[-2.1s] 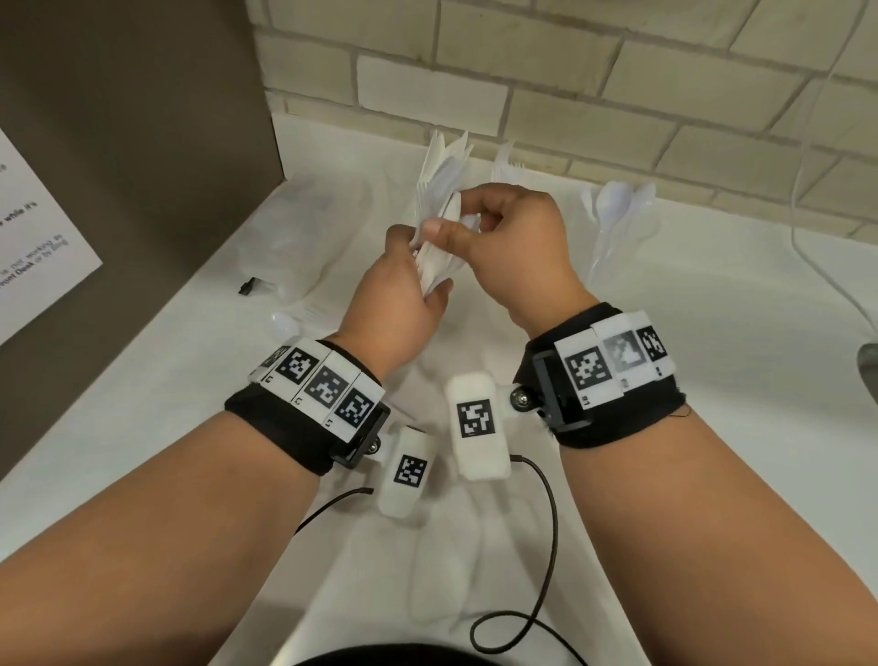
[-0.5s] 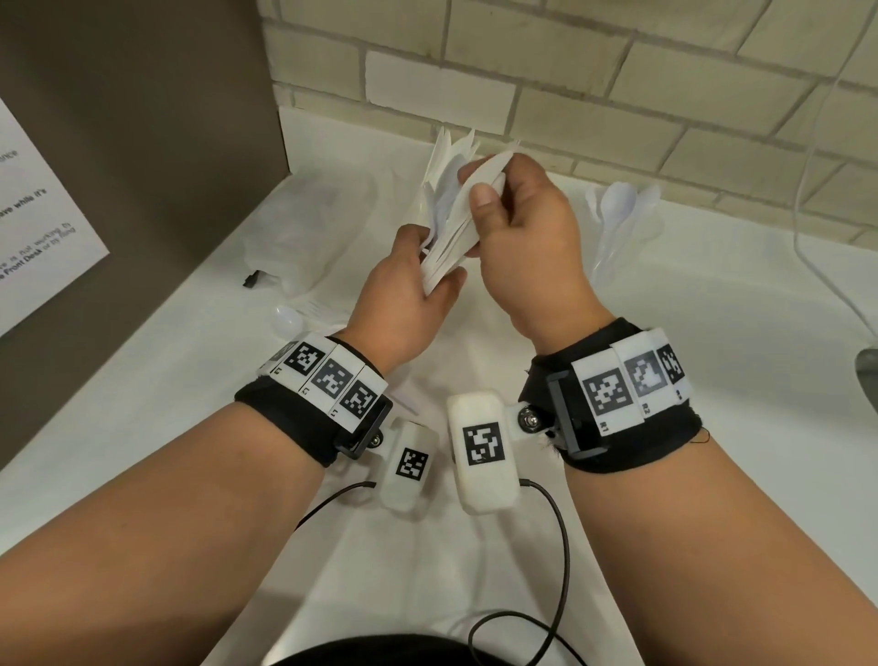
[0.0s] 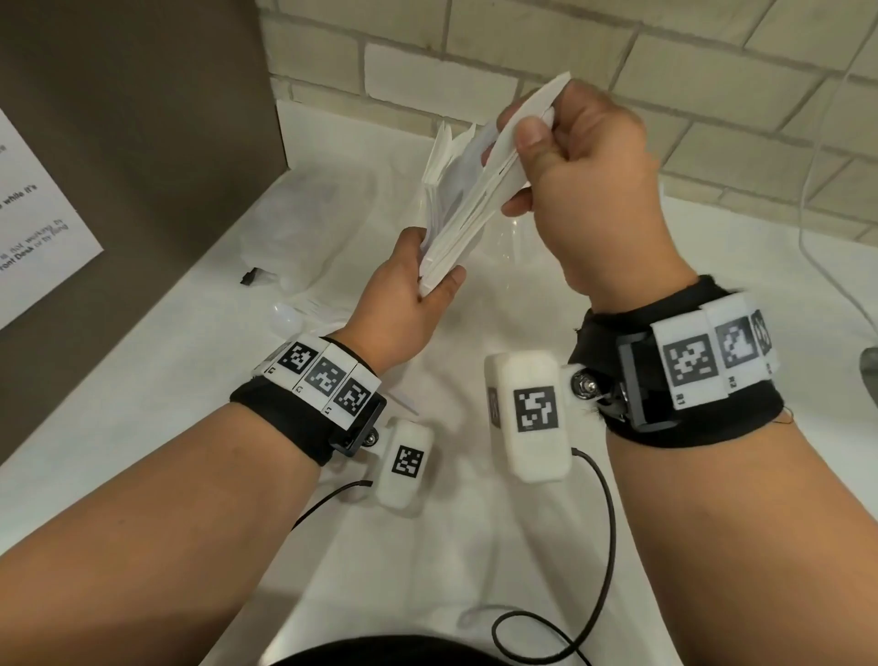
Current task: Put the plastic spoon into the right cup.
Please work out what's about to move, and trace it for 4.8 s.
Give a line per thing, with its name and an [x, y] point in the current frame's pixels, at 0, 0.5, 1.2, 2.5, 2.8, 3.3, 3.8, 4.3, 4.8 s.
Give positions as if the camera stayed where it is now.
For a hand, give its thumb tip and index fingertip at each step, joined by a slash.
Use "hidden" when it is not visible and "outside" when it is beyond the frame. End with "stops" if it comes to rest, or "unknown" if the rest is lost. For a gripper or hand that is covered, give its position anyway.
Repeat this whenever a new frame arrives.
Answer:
bunch of white plastic spoons: [439, 227] [438, 225] [419, 251] [403, 236] [407, 240] [405, 241] [406, 246] [417, 245] [420, 246]
bunch of white plastic knives: [491, 185] [475, 199] [559, 56] [448, 150] stops
bunch of white plastic forks: hidden hidden hidden [437, 226] [485, 217] [492, 201] [475, 201] [486, 196] [505, 187]
left hand: [458, 267]/[434, 258] [461, 271]/[433, 255] [432, 266]/[428, 256] [422, 244]/[434, 237] [428, 254]/[436, 243] [428, 245]/[443, 242] [428, 247]/[449, 244] [441, 245]/[457, 243] [447, 252]/[466, 252]
right hand: [527, 125]/[504, 122] [503, 146]/[481, 139] outside [442, 194]/[437, 196] [504, 159]/[481, 160] [467, 195]/[453, 157] [430, 185]/[439, 160] [436, 176]/[458, 185] [450, 161]/[476, 191]

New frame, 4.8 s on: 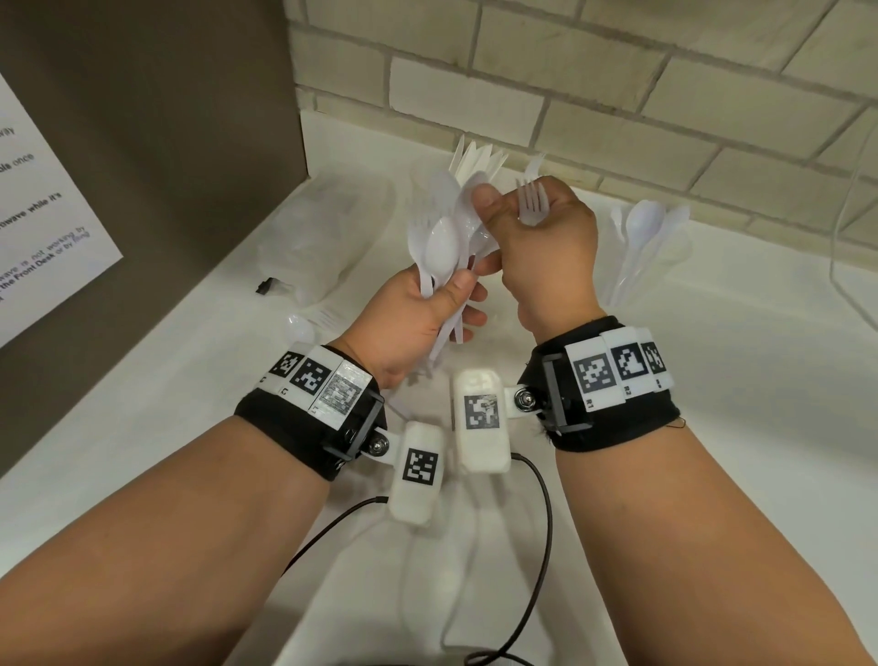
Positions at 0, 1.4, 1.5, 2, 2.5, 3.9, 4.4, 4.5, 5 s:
bunch of white plastic spoons: [440, 266] [444, 257] [446, 258] [445, 255] [457, 256] [465, 267] [489, 257] [501, 264] [520, 304]
bunch of white plastic forks: [532, 213] [525, 212] [542, 200] [523, 187] [520, 210] [542, 215] stops
left hand: [468, 273]/[487, 274] [454, 273]/[448, 270] [452, 273]/[443, 271] [441, 271]/[430, 261] [447, 272]/[440, 258] [438, 229]/[491, 272] [494, 255]/[488, 295] [506, 270]/[492, 311] [528, 312]/[517, 350]
right hand: [476, 183]/[501, 214] [471, 220]/[481, 212] [489, 188]/[503, 188] [485, 166]/[498, 159] [484, 201]/[490, 214] [585, 136]/[592, 133] [509, 236]/[504, 211] [506, 256]/[511, 212] [535, 274]/[514, 269]

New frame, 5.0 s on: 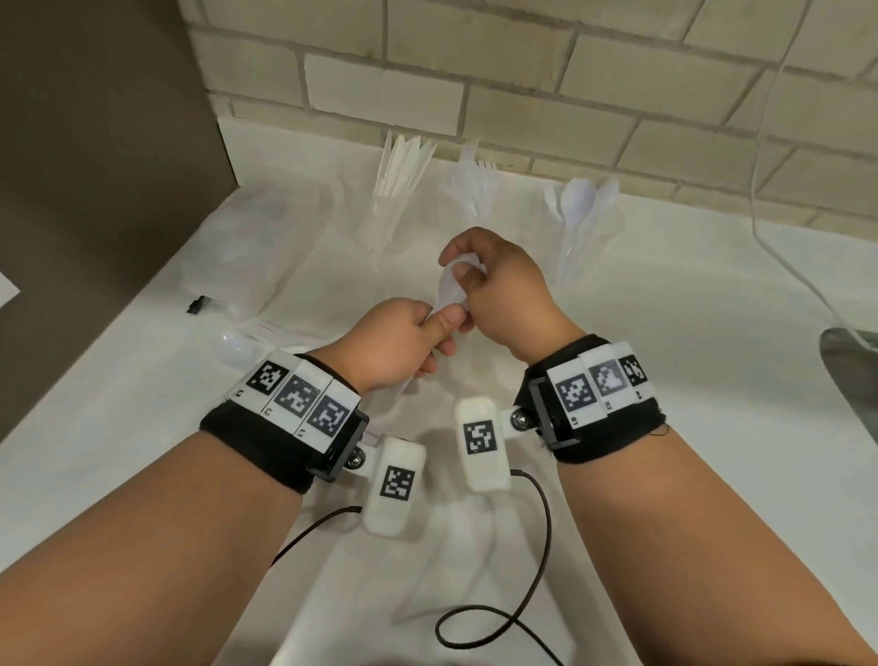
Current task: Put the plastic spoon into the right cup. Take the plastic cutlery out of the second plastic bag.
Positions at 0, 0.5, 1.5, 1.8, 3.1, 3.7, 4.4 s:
bunch of white plastic spoons: [450, 294] [615, 157] [561, 226] stops
bunch of mixed plastic cutlery: [272, 342] [272, 342] [272, 342] [373, 364] [399, 348] [384, 341] [372, 327]
left hand: [461, 302]/[457, 341] [266, 397]/[314, 300] [320, 368]/[317, 321] [338, 350]/[338, 343] [351, 377]/[337, 329] [339, 378]/[364, 355] [333, 352]/[316, 322]
right hand: [465, 262]/[444, 259] [687, 110]/[661, 77] [393, 335]/[412, 318] [393, 389]/[387, 350] [449, 321]/[452, 329] [365, 378]/[401, 358] [397, 358]/[399, 357]

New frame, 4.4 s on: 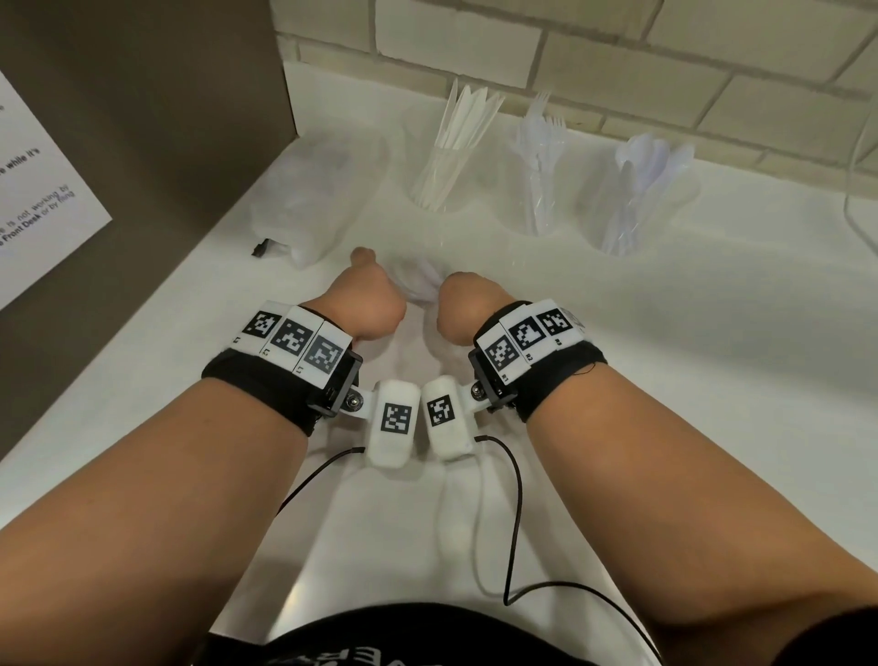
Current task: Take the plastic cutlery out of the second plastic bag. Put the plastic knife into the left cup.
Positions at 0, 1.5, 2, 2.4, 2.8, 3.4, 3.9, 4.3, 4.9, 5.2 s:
bunch of mixed plastic cutlery: [421, 286] [417, 197] [423, 184] [382, 202] [417, 238] [420, 257] [428, 267] [404, 262] [363, 162] [368, 156]
pair of white plastic knives: hidden hidden hidden hidden [437, 203] [515, 137] [520, 132] [537, 98] [460, 58] [439, 119]
left hand: [391, 302]/[373, 273] [462, 201]/[423, 121] [480, 232]/[469, 220] [413, 203]/[423, 226] [443, 244]/[452, 248] [441, 258]/[469, 271] [446, 278]/[466, 291] [435, 278]/[445, 287] [400, 236]/[407, 244] [399, 231]/[429, 238]
right hand: [452, 314]/[453, 314] [408, 281]/[402, 276] [406, 260]/[408, 279] [441, 196]/[455, 223] [433, 202]/[431, 208] [465, 150]/[481, 144] [464, 152]/[480, 164] [534, 97]/[524, 98] [459, 56]/[461, 43] [461, 72]/[476, 28]

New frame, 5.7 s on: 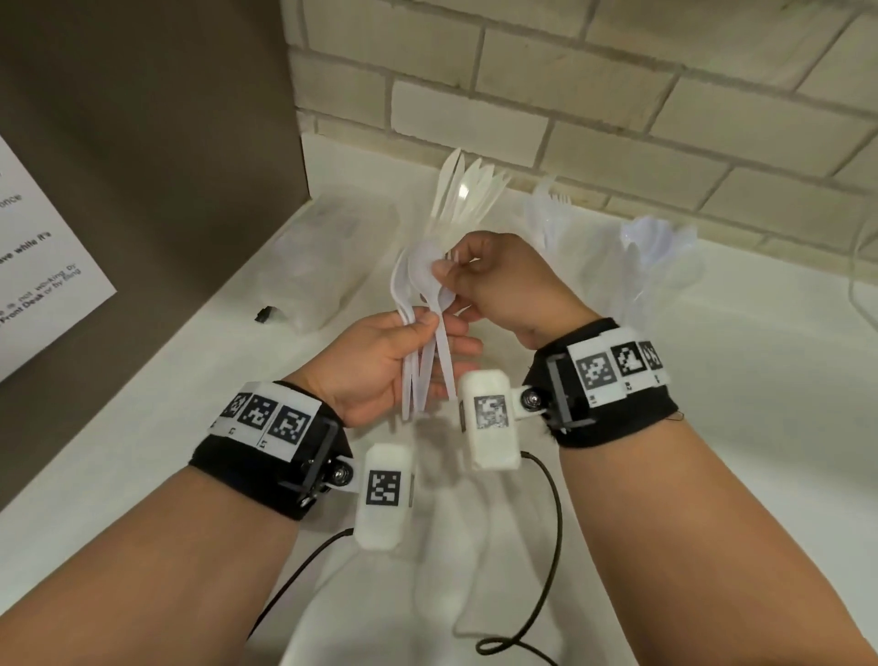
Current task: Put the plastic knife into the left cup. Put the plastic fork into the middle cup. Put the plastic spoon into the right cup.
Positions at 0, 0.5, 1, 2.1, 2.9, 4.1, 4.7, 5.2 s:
bunch of mixed plastic cutlery: [421, 324] [428, 309] [413, 328] [440, 349] [448, 317] [633, 212] [647, 261] [677, 290]
few white plastic forks: hidden [447, 280] [464, 295] [452, 307] [567, 229] [551, 248] stops
translucent black-zippered plastic bag: [324, 262] [324, 262] [324, 262] [324, 262] [324, 262] [328, 236] [484, 396] [477, 408]
left hand: [438, 319]/[467, 333] [435, 304]/[461, 312] [420, 308]/[444, 315] [437, 293]/[473, 337] [451, 305]/[459, 327] [350, 312]/[342, 261] [409, 463]/[469, 426] [457, 478]/[487, 496]
right hand: [433, 263]/[450, 273] [451, 248]/[469, 260] [472, 242]/[472, 237] [461, 281]/[455, 270] [606, 182]/[587, 174] [684, 196]/[679, 159] [665, 254]/[689, 238] [527, 316]/[524, 313]

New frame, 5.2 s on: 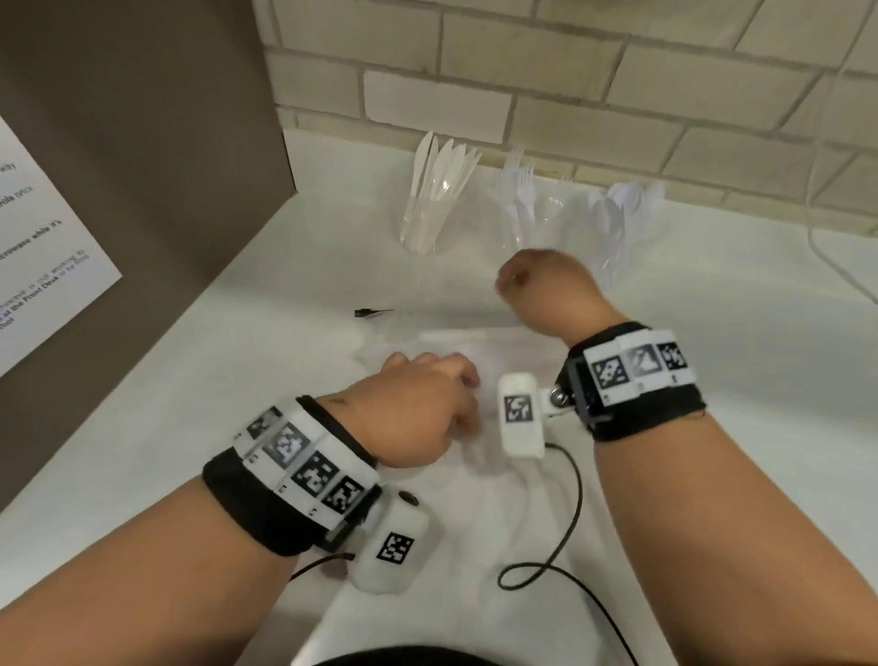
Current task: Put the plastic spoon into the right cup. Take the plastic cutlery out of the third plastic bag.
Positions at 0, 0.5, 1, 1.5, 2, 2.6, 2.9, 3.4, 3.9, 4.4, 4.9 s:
translucent black-zippered plastic bag: [460, 364] [452, 402] [420, 365] [442, 365] [438, 375] [472, 350] [480, 345] [464, 324] [478, 378] [452, 359] [468, 380]
left hand: [441, 421]/[470, 437] [392, 316]/[388, 303] [422, 244]/[410, 213] [349, 186]/[342, 164] [384, 232]/[356, 213] [417, 262]/[434, 254] [456, 253]/[450, 270] [414, 273]/[444, 274] [467, 363]/[477, 309] [390, 292]/[402, 278] [434, 344]/[438, 354]
right hand: [500, 276]/[498, 275] [457, 389]/[461, 382] [425, 235]/[432, 243] [556, 322]/[567, 322] [454, 312]/[460, 309] [528, 303]/[521, 304] [549, 252]/[500, 245] [519, 316]/[491, 297] [483, 306]/[465, 311] [519, 354]/[509, 339] [508, 327]/[500, 329]

